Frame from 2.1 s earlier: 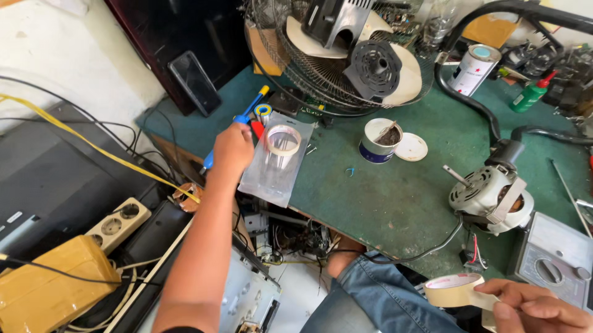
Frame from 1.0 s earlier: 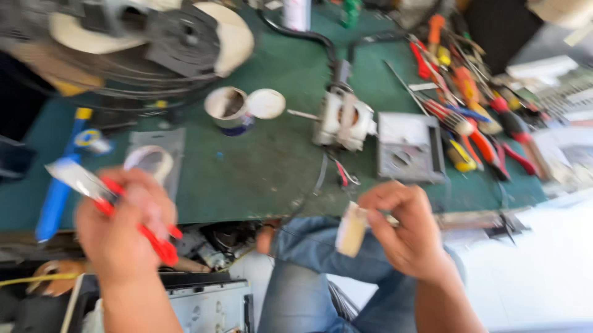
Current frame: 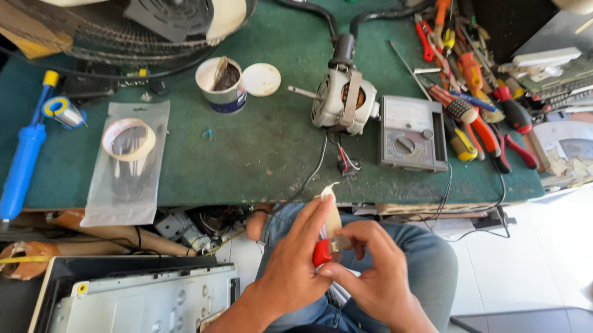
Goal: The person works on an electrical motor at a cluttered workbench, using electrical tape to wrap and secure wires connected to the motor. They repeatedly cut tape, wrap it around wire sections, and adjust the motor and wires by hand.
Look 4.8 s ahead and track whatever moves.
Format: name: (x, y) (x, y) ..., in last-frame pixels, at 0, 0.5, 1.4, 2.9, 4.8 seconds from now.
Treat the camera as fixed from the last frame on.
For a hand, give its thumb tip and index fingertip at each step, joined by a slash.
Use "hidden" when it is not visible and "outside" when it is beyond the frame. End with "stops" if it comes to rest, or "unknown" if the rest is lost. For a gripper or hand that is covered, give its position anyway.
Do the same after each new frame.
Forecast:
red utility knife: (325, 251) (385, 265) (368, 232) (342, 278) hidden
thin masking tape roll: (331, 220) (309, 235) (321, 265) (310, 273) (219, 163)
short strip of masking tape: (328, 191) (308, 210) (329, 239) (317, 245) hidden
left hand: (329, 258)/(327, 198) (310, 250)/(312, 218) (317, 268)/(328, 253) (317, 288)/(321, 249) unknown
right hand: (321, 269)/(338, 236) (413, 225)/(393, 232) (334, 232)/(357, 213) (333, 285)/(332, 255) unknown

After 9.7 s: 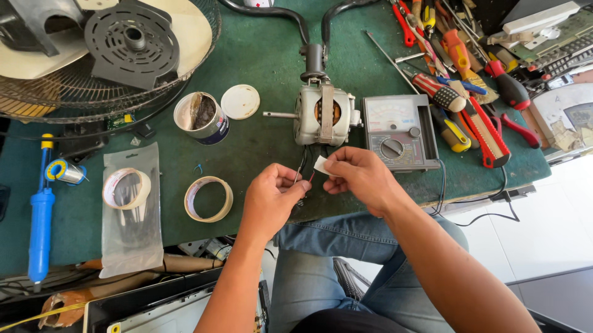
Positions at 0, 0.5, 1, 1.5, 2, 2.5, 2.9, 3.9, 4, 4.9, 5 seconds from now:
short strip of masking tape: (323, 166) (315, 172) (317, 174) (319, 175) (316, 178) (312, 173) (315, 169) (310, 166) (313, 167) (319, 174) (317, 171)
black capacitor with red and white wires: hidden hidden hidden hidden (297, 197) (293, 195) (297, 194) (308, 191) hidden hidden hidden
left hand: (303, 186)/(296, 180) (304, 186)/(298, 179) (306, 187)/(307, 174) (305, 186)/(310, 176) (297, 176)/(305, 172) (300, 172)/(304, 171) (309, 178)/(309, 169) (310, 178)/(307, 170) (314, 180)/(309, 171) (304, 181)/(309, 174) (304, 179)/(309, 171)
right hand: (326, 165)/(326, 169) (315, 171)/(317, 177) (315, 171)/(320, 180) (316, 171)/(319, 181) (316, 174)/(315, 177) (316, 170)/(322, 162) (321, 164)/(317, 175) (321, 156)/(322, 171) (309, 175)/(326, 176) (332, 169)/(323, 179) (329, 168)/(322, 178)

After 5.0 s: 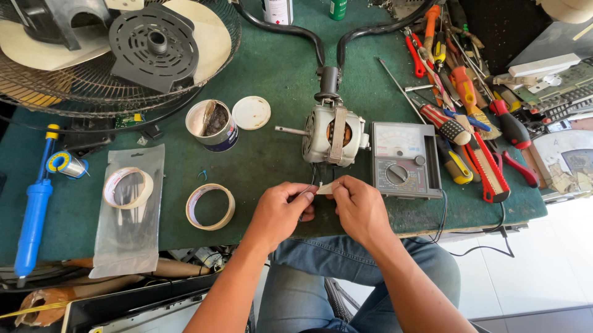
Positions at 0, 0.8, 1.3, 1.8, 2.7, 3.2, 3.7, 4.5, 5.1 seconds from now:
short strip of masking tape: (324, 189) (327, 184) (331, 183) (335, 183) (329, 182) (326, 184) (321, 184) (320, 178) (326, 180)
black capacitor with red and white wires: hidden (295, 204) (303, 208) (306, 206) (306, 204) (309, 211) stops
left hand: (312, 196)/(316, 189) (315, 190)/(320, 183) (323, 186)/(320, 180) (327, 186)/(324, 180) (325, 182)/(321, 180) (319, 186)/(321, 181) (317, 190)/(319, 183) stops
right hand: (338, 187)/(329, 196) (334, 183)/(329, 190) (345, 180)/(334, 187) (344, 183)/(336, 190) (338, 183)/(333, 195) (336, 188)/(332, 196) (331, 189)/(327, 187) (324, 178)/(321, 179) (320, 192)/(329, 188)

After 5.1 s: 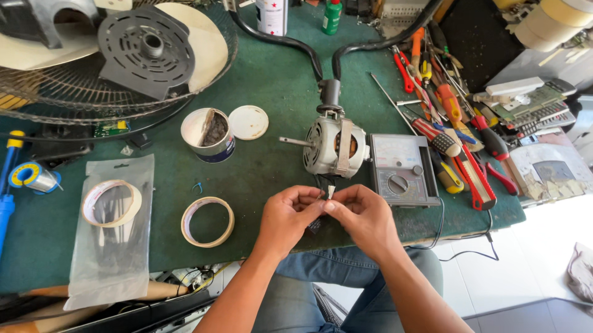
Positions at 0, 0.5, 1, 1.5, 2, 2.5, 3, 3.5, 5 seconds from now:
left hand: (324, 205)/(319, 194) (323, 202)/(323, 192) (319, 200)/(319, 193) (324, 207)/(323, 196) (320, 201)/(320, 196) (309, 193)/(321, 196) (315, 195)/(323, 197) (314, 194)/(322, 196) (312, 200)/(300, 185)
right hand: (326, 204)/(333, 200) (333, 196)/(327, 207) (337, 200)/(336, 201) (330, 191)/(321, 190) (325, 191)/(328, 192) (329, 191)/(331, 194) (332, 189)/(331, 194) (332, 200)/(331, 204) (330, 194)/(330, 200)

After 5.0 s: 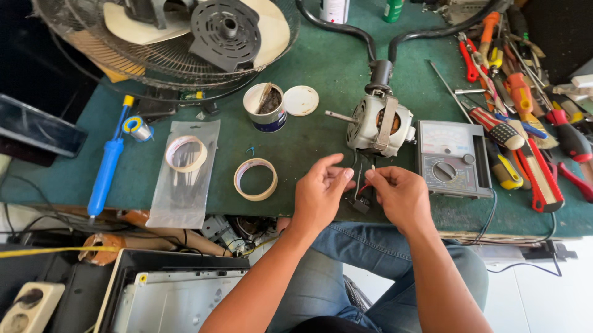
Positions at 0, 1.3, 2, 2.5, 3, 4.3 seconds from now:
red utility knife: (539, 174) (539, 174) (539, 174) (539, 174) (539, 174) (520, 224)
thin masking tape roll: (256, 179) (360, 275) (353, 276) (358, 286) (354, 288) (333, 279)
left hand: (350, 173)/(341, 159) (354, 297)/(355, 293) (354, 296)/(352, 294) (358, 300)/(354, 296) (358, 297)/(349, 278) (340, 293)/(338, 256)
right hand: (369, 173)/(369, 179) (370, 299)/(392, 280) (365, 292)/(370, 284) (375, 283)/(376, 285) (380, 280)/(382, 280) (504, 246)/(522, 225)

